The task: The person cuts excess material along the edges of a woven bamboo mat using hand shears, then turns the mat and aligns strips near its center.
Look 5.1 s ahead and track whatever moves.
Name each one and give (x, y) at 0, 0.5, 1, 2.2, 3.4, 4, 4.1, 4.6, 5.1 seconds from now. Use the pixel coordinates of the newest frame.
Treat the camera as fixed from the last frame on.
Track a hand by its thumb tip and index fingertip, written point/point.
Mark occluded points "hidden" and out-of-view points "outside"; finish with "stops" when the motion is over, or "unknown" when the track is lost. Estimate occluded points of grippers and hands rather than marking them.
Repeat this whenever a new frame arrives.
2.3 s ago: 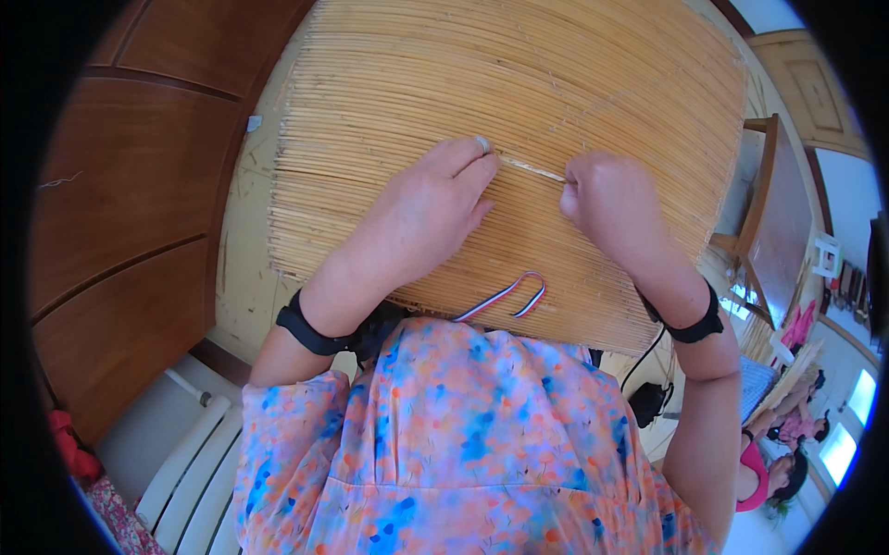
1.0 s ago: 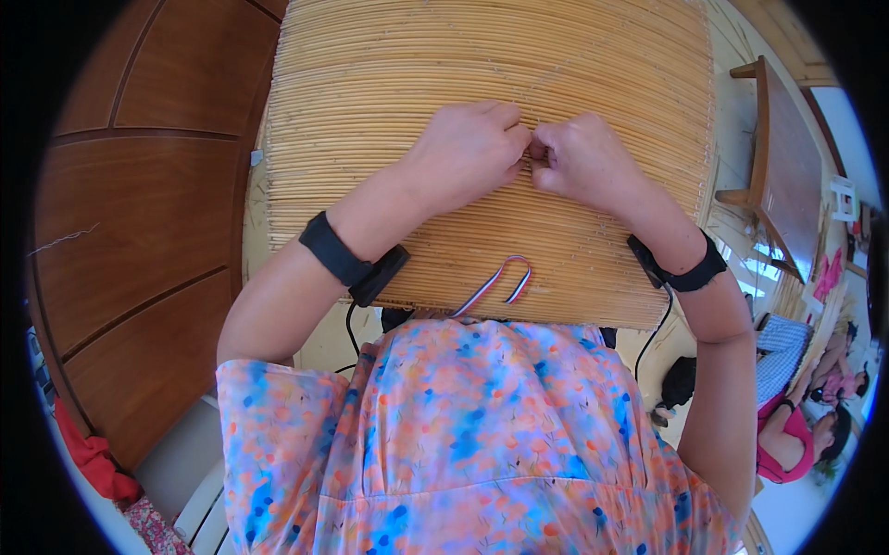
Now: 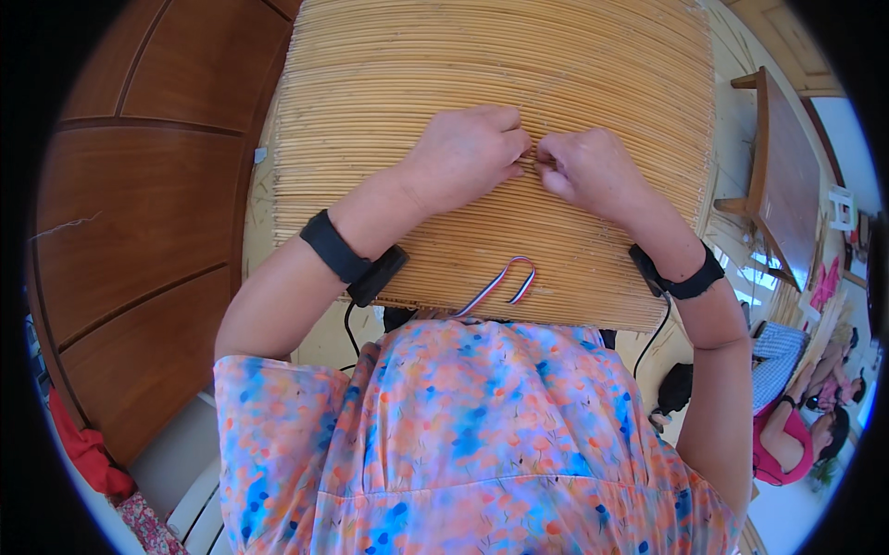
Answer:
small metal hand shears: hidden hidden hidden hidden (352, 225) (207, 290) (170, 307) (502, 198) (521, 185)
thin bamboo strip: (532, 160) (544, 162) (549, 162) (531, 155) (566, 140) (516, 156) (511, 157) (493, 160) (487, 158)
left hand: (511, 168)/(512, 150) (512, 160)/(511, 153) (521, 160)/(518, 152) (475, 127)/(476, 110) (358, 238)/(355, 236) (225, 279)/(218, 270) (190, 289)/(182, 278) (495, 206)/(505, 233) (521, 195)/(523, 218)
right hand: (543, 167)/(550, 164) (543, 170)/(551, 162) (545, 171)/(553, 164) (556, 167)/(560, 160) (595, 159)/(595, 159) (556, 173)/(562, 167) (550, 173)/(556, 168) (533, 173)/(544, 166) (532, 170)/(541, 163)

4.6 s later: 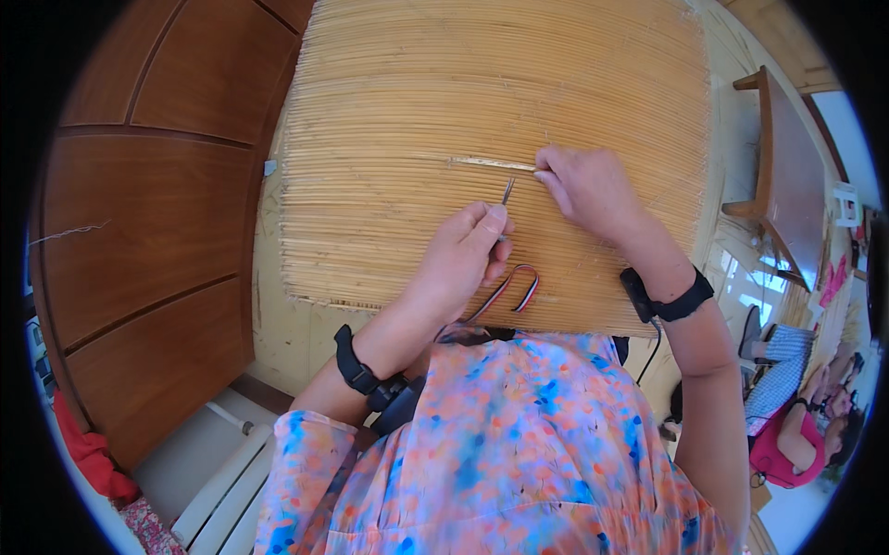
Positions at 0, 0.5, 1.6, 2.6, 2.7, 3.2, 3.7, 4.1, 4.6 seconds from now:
small metal hand shears: (506, 198) (524, 186) (525, 184) (527, 181) (528, 181) (528, 178) (497, 172) (384, 163) (341, 172)
left hand: (499, 206)/(510, 234) (524, 195)/(528, 219) (528, 195)/(530, 217) (528, 192)/(531, 216) (527, 188)/(529, 213) (530, 188)/(533, 212) (504, 183)/(499, 204) (399, 176)/(391, 182) (354, 187)/(347, 188)

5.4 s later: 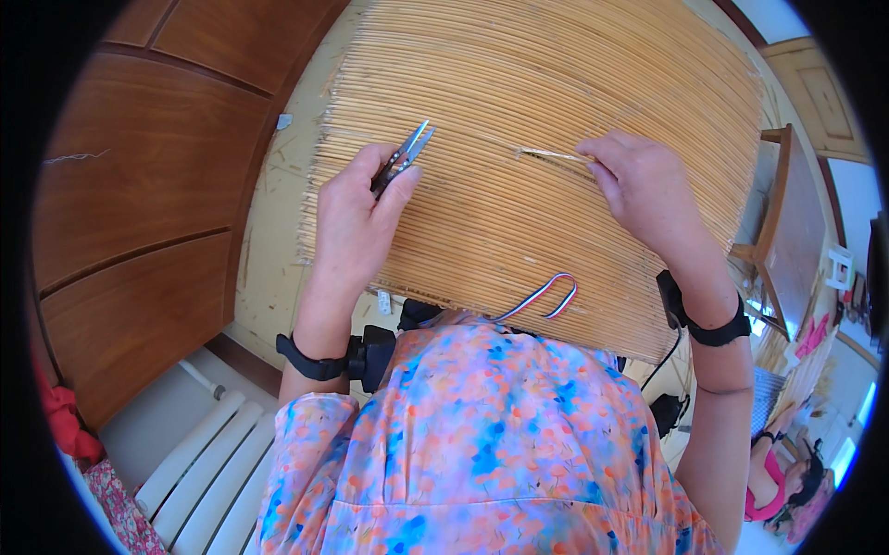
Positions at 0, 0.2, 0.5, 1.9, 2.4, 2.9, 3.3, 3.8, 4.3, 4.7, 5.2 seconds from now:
small metal hand shears: (403, 155) (412, 161) (432, 169) (469, 150) (477, 153) (482, 151) stops
thin bamboo strip: (554, 155) (551, 160) (554, 159) (557, 163) (554, 167) (522, 150) (498, 138) stops
left hand: (415, 172)/(401, 162) (419, 174)/(405, 157) (436, 178)/(422, 157) (462, 150)/(463, 169) (470, 161)/(472, 175) (475, 157)/(475, 172) (478, 156)/(480, 168) stops
right hand: (598, 165)/(588, 153) (594, 176)/(585, 166) (595, 180)/(588, 170) (602, 177)/(595, 174) (598, 188)/(594, 186) (516, 142)/(528, 140) (509, 142)/(521, 141) stops

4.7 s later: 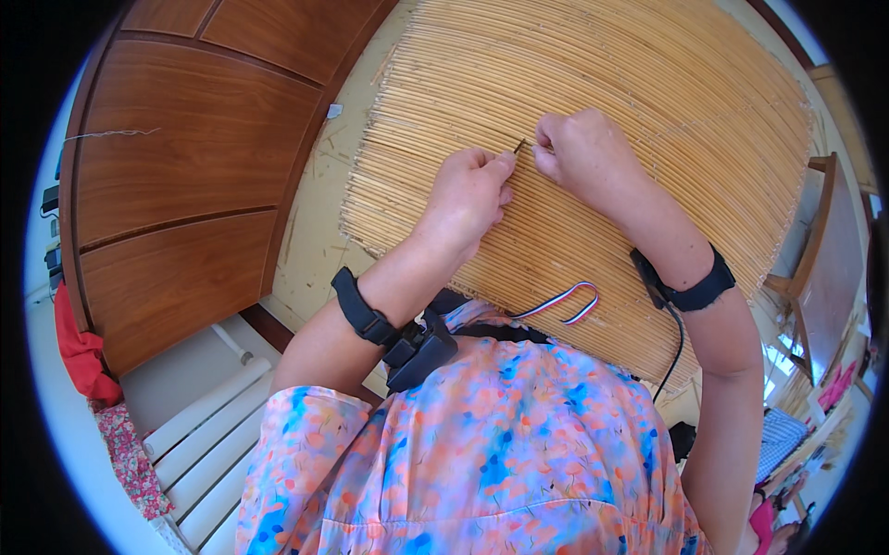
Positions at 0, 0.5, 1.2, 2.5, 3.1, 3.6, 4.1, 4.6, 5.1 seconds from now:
small metal hand shears: (517, 148) (517, 150) (520, 148) (496, 128) (508, 154) stops
left hand: (513, 153)/(515, 171) (514, 155)/(514, 170) (517, 154)/(514, 168) (506, 137)/(493, 129) (499, 157)/(506, 176) (511, 155)/(513, 172) stops

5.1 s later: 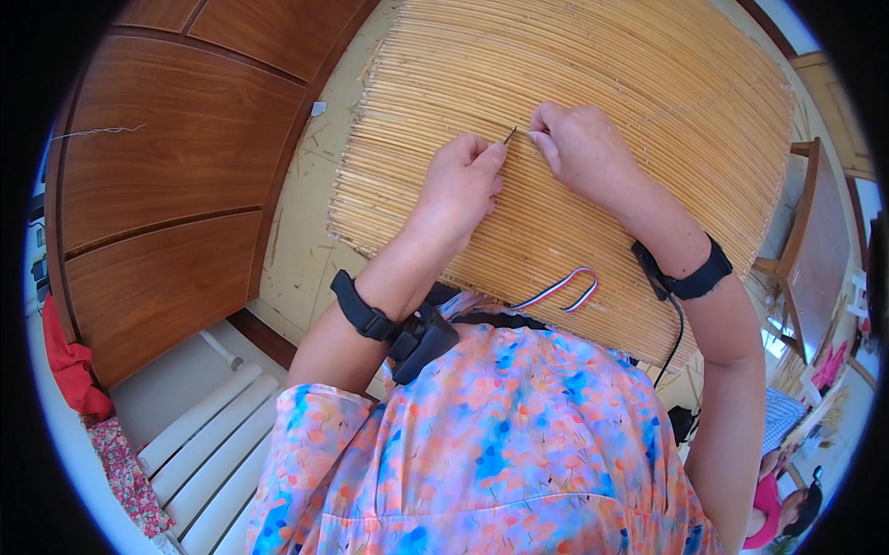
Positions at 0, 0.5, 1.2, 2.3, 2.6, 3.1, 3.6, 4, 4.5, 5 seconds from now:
small metal hand shears: (508, 137) (466, 124) (520, 138) (506, 127) (514, 116) (514, 119) (524, 123) (525, 125) (520, 120) (521, 141)
thin bamboo strip: (526, 133) (566, 150) (572, 158) (555, 146) (576, 155) (581, 159) (584, 151) (583, 159) (566, 144) (565, 124)
left hand: (504, 145)/(506, 157) (484, 129)/(480, 129) (505, 145)/(505, 131) (496, 137)/(506, 119) (511, 120)/(505, 112) (509, 128)/(501, 123) (500, 128)/(496, 115) (497, 129)/(497, 116) (505, 126)/(502, 111) (510, 148)/(515, 130)
right hand: (533, 134)/(541, 129) (563, 123)/(568, 122) (599, 175)/(612, 173) (564, 144)/(571, 138) (610, 168)/(618, 164) (615, 182)/(621, 176) (624, 159)/(635, 161) (598, 170)/(604, 157) (587, 149)/(597, 146) (567, 115)/(570, 106)

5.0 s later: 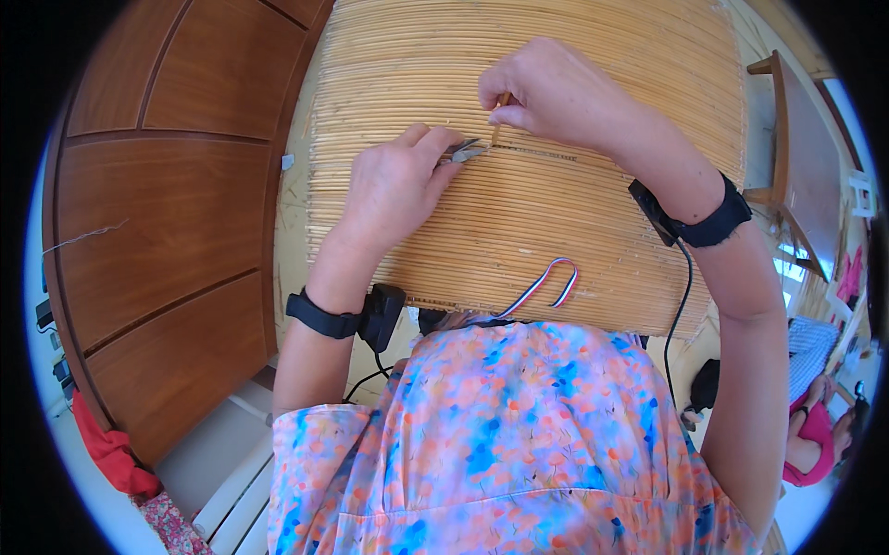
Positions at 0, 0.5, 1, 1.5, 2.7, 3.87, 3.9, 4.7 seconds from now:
small metal hand shears: (461, 151) (473, 155) (478, 152) (479, 153) (431, 150) (590, 214) (589, 215) (530, 219)
thin bamboo strip: (499, 121) (500, 153) (516, 141) (508, 141) (756, 143) hidden hidden hidden
left hand: (452, 161)/(453, 142) (463, 168)/(465, 148) (468, 164)/(473, 143) (466, 162)/(473, 147) (426, 165)/(426, 136) (548, 211)/(574, 169) (550, 211)/(573, 169) (490, 232)/(524, 177)
right hand: (499, 111)/(499, 102) (531, 165)/(508, 159) (543, 142)/(548, 139) (528, 140)/(538, 134) (772, 161)/(771, 145) (676, 193)/(671, 170) (665, 196)/(658, 175) (615, 220)/(598, 172)

